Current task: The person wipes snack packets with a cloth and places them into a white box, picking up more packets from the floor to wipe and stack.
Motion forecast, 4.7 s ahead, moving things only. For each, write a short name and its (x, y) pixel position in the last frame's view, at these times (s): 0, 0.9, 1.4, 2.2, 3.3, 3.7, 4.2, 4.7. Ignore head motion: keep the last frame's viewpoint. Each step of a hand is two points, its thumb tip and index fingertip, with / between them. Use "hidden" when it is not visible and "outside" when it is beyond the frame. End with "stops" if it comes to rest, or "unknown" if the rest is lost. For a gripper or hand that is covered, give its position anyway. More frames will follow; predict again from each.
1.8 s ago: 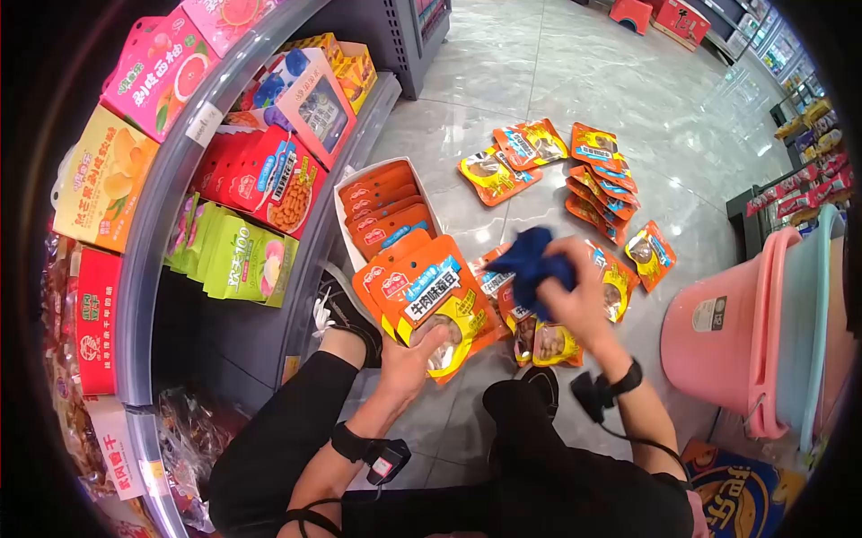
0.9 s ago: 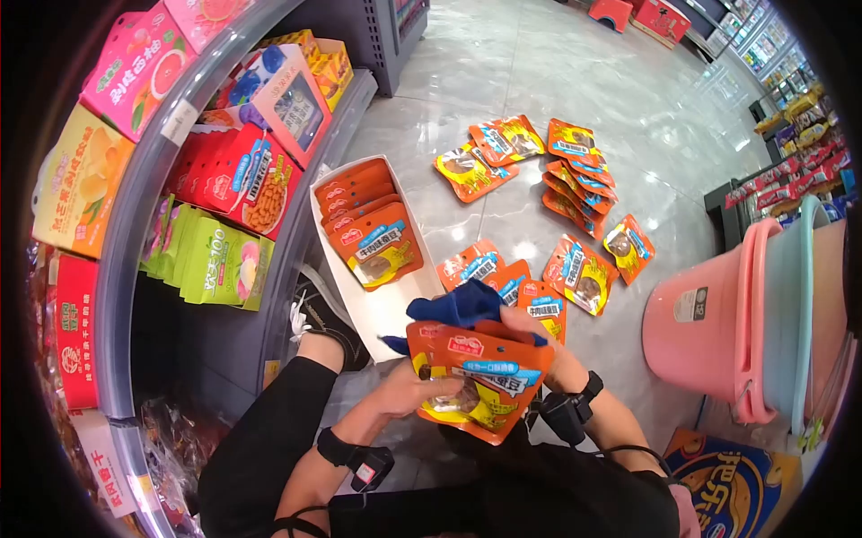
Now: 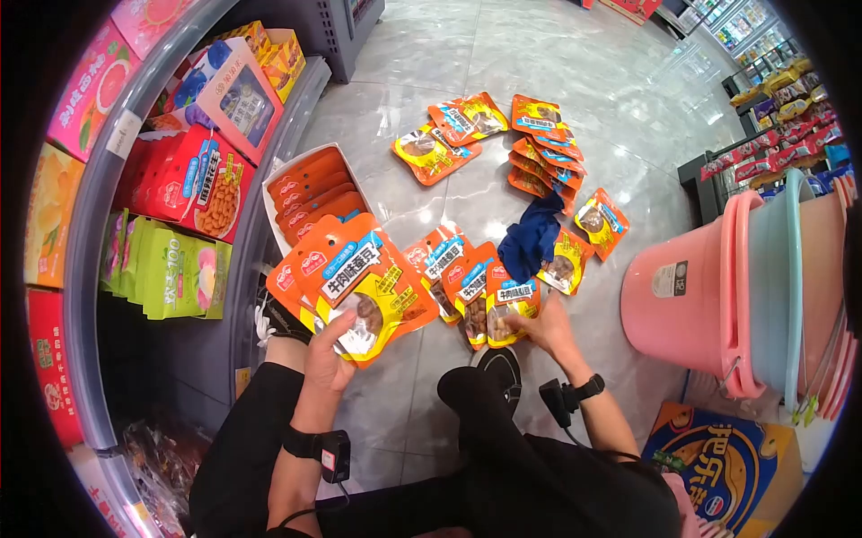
blue cloth: (531, 242) (531, 242) (527, 238) (394, 309) (517, 250) stops
bunch of orange snack packets: (350, 286) (365, 302) (333, 287) (340, 306) (396, 311) (398, 326) (409, 381) (322, 244)
orange snack packet: (512, 304) (391, 301) (354, 289) (357, 305) (423, 319) (396, 333) (403, 385) (320, 250)
left hand: (353, 315)/(350, 288) (399, 337)/(384, 307) (348, 307)/(349, 284) (376, 341)/(377, 320) (404, 347)/(402, 313) (438, 386)/(435, 349) (423, 387)/(418, 332) (414, 347)/(396, 312)
right hand: (512, 317)/(543, 299) (408, 326)/(434, 282) (529, 249)/(543, 231) (401, 306)/(412, 270) (465, 286)/(468, 256) (425, 315)/(439, 271) (455, 379)/(410, 342) (367, 252)/(366, 199)

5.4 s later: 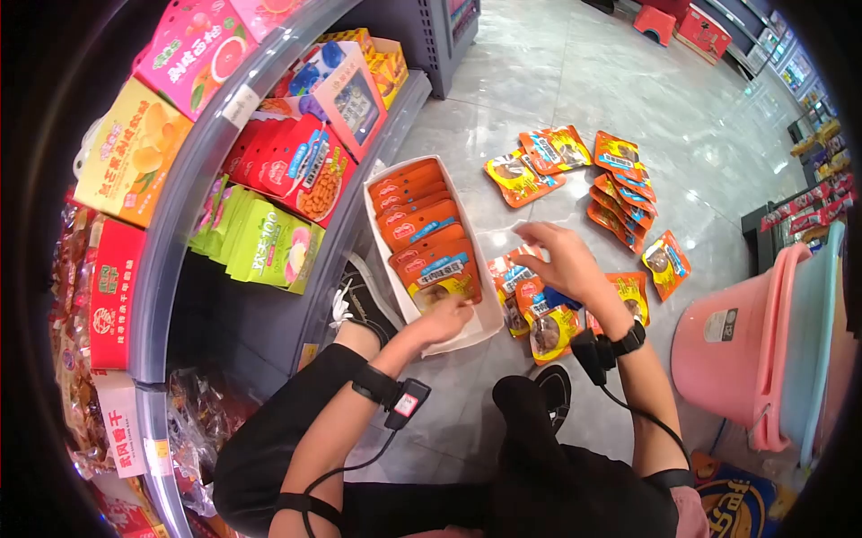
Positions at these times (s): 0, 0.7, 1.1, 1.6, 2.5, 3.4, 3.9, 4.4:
blue cloth: (559, 295) (559, 295) (559, 295) (559, 295) (559, 295) (559, 295) (562, 273) (484, 314)
small stack of orange snack packets: (536, 309) (525, 294) (512, 292) (543, 304) (496, 337) (490, 310) (475, 300) (493, 289)
orange snack packet: (626, 299) (626, 299) (626, 299) (626, 299) (631, 316) (520, 317) (503, 323) (530, 298)
left hand: (479, 316)/(474, 299) (481, 341)/(478, 312) (473, 345)/(486, 321) (497, 339)/(475, 292) (480, 324)/(482, 318) (521, 373)/(508, 329) (499, 349)/(492, 321) (507, 369)/(492, 332)
right hand: (519, 266)/(522, 235) (529, 313)/(542, 299) (519, 315)/(546, 281) (538, 334)/(585, 263) (632, 336)/(655, 304) (505, 338)/(520, 307) (558, 296)/(562, 270) (471, 349)/(468, 311)

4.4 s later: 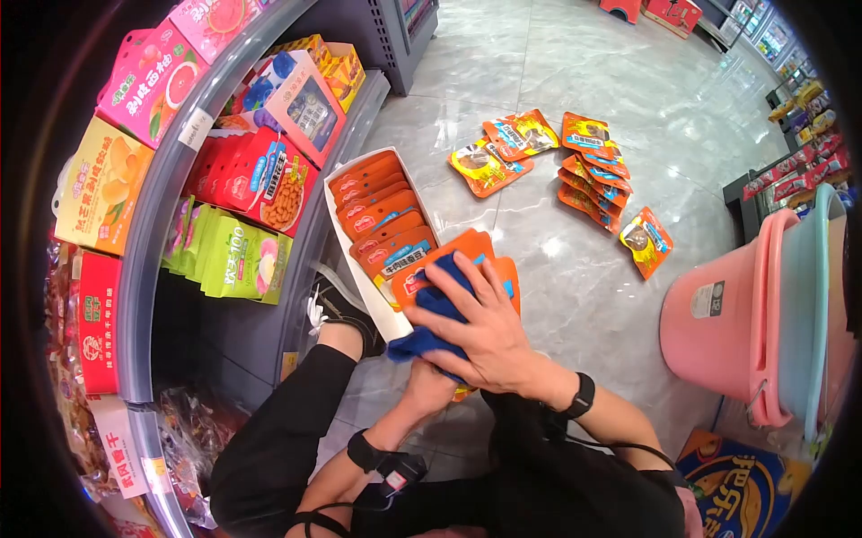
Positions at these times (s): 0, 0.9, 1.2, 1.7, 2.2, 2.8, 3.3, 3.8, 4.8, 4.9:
blue cloth: (438, 309) (512, 274) (550, 267) (472, 304) (542, 265) (578, 318) (578, 318) (578, 318) (461, 305) (493, 283)
small stack of orange snack packets: (458, 282) (490, 353) (493, 338) (407, 276) (455, 303) (477, 257) (420, 234) (470, 315) (481, 312) (492, 363)
orange snack packet: (492, 289) (489, 359) (493, 342) (420, 276) (470, 311) hidden hidden hidden hidden hidden
left hand: (479, 362)/(460, 326) (478, 370)/(485, 343) (480, 358)/(483, 332) (437, 305)/(435, 289) (470, 339)/(459, 309) (399, 284)/(439, 262) (339, 284)/(350, 256) (481, 362)/(476, 315) (473, 354)/(461, 306) (478, 368)/(469, 320)
right hand: (432, 346)/(424, 307) (509, 295)/(488, 288) (518, 277)/(530, 265) (449, 340)/(440, 293) (550, 270)/(559, 239) (522, 280)/(543, 222) (566, 278)/(600, 192) (514, 328)/(516, 278) (445, 357)/(423, 328) (457, 320)/(446, 284)

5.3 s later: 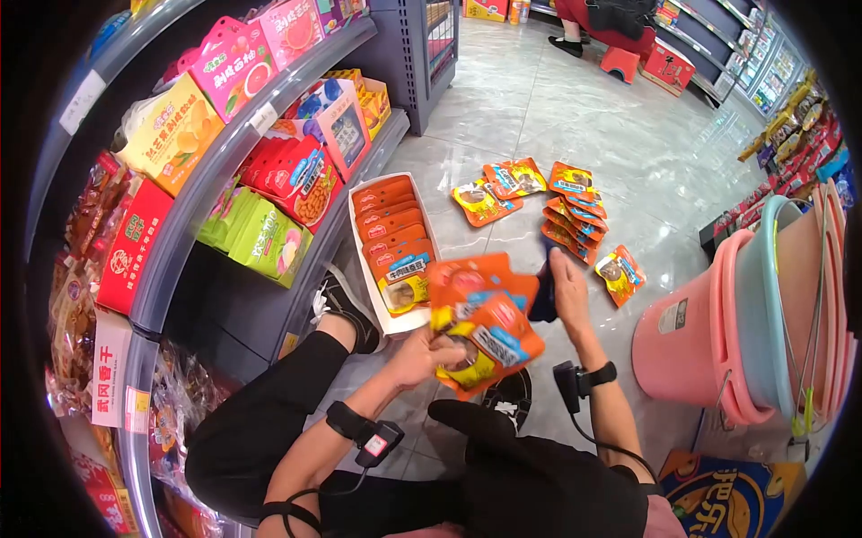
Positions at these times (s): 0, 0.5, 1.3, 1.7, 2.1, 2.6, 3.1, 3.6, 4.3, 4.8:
blue cloth: (545, 286) (544, 278) (544, 278) (544, 278) (542, 278) (418, 211) (470, 230) stops
small stack of orange snack packets: (482, 320) (474, 297) (456, 263) (406, 252) (406, 258) (395, 221) (395, 202) (468, 153) (391, 251) (406, 263)
left hand: (466, 357)/(469, 337) (462, 324)/(453, 299) (463, 305)/(430, 273) (439, 307)/(427, 279) (409, 274)/(405, 255) (415, 259)/(417, 237) (409, 227)/(406, 204) (470, 189)/(452, 147) (381, 267)/(365, 235) (383, 348)/(400, 352)
right hand: (548, 257)/(545, 268) (492, 301)/(489, 283) (461, 300)/(477, 254) (430, 338)/(425, 259) (514, 297)/(521, 273) (419, 281)/(414, 233) (477, 188)/(483, 176) (473, 154)/(465, 156) (419, 265)/(398, 234) (426, 268)/(404, 255)

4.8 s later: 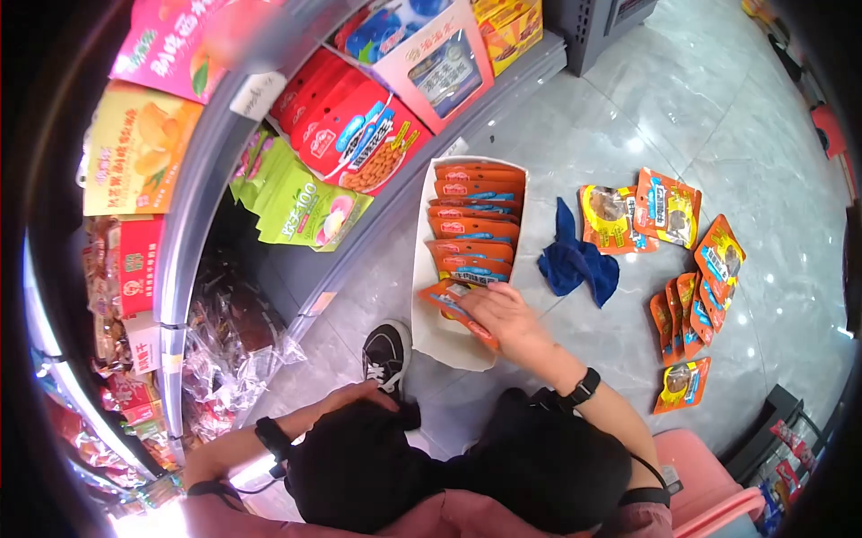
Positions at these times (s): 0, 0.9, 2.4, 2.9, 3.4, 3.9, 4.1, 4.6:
small stack of orange snack packets: (461, 308) (445, 306) (475, 302) (483, 276) stops
orange snack packet: (668, 207) (668, 207) (668, 207) (668, 207) (668, 207) (678, 215) (619, 251) (644, 242)
white cardboard box: (469, 262) (469, 262) (456, 261) (446, 261) (434, 248) stops
left hand: (383, 410)/(404, 405) (391, 344)/(405, 340) (437, 353)/(431, 349) (442, 358)/(438, 352) (472, 341)/(482, 313) (474, 343)/(488, 301) (475, 341)/(488, 300) (474, 335)/(483, 307)
right hand: (481, 323)/(463, 299) (473, 318)/(469, 300) (455, 348)/(451, 327) (454, 307)/(447, 292) (618, 249)/(619, 227) (657, 242)/(669, 209) (617, 236)/(662, 212) (632, 244)/(638, 248)

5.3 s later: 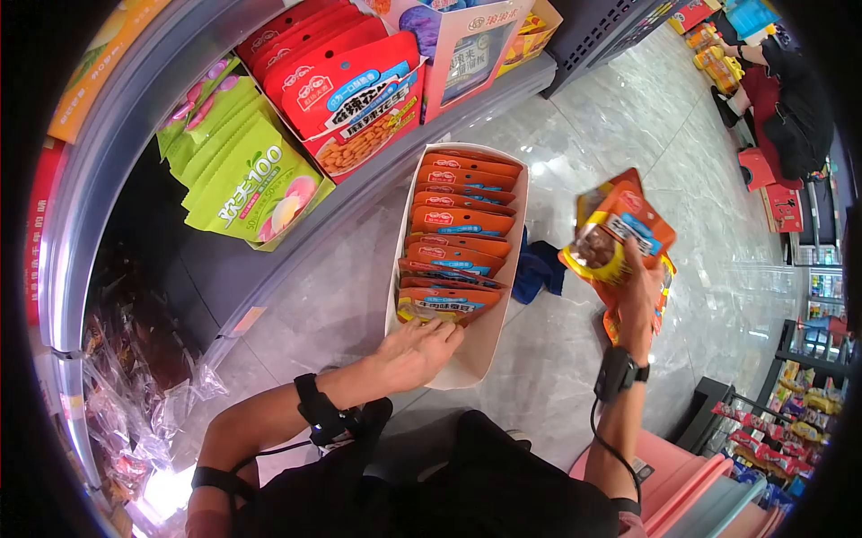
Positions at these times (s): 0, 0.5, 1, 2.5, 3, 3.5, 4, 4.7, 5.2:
blue cloth: (539, 269) (539, 269) (539, 269) (564, 294) stops
orange snack packet: (620, 238) (579, 325) (458, 319) (488, 388) (489, 379) (440, 364) (453, 351) (444, 364) (444, 364)
orange snack packet: (606, 204) (524, 337) (476, 250) (507, 369) (492, 380) (442, 360) (457, 349) (461, 339) (461, 339)
left hand: (438, 355)/(454, 332) (473, 430)/(500, 328) (453, 352)/(456, 325) (462, 402)/(486, 348) (461, 399)/(484, 361) (424, 377)/(447, 336) (431, 368)/(447, 338) (438, 316)/(449, 305) (435, 339)/(443, 326)
right hand: (629, 240)/(631, 231) (589, 311)/(585, 290) (583, 275)/(586, 265) (582, 296)/(578, 285) (500, 403)/(509, 364) (479, 385)/(483, 345) (544, 475)/(538, 458) outside (534, 427)/(521, 422)

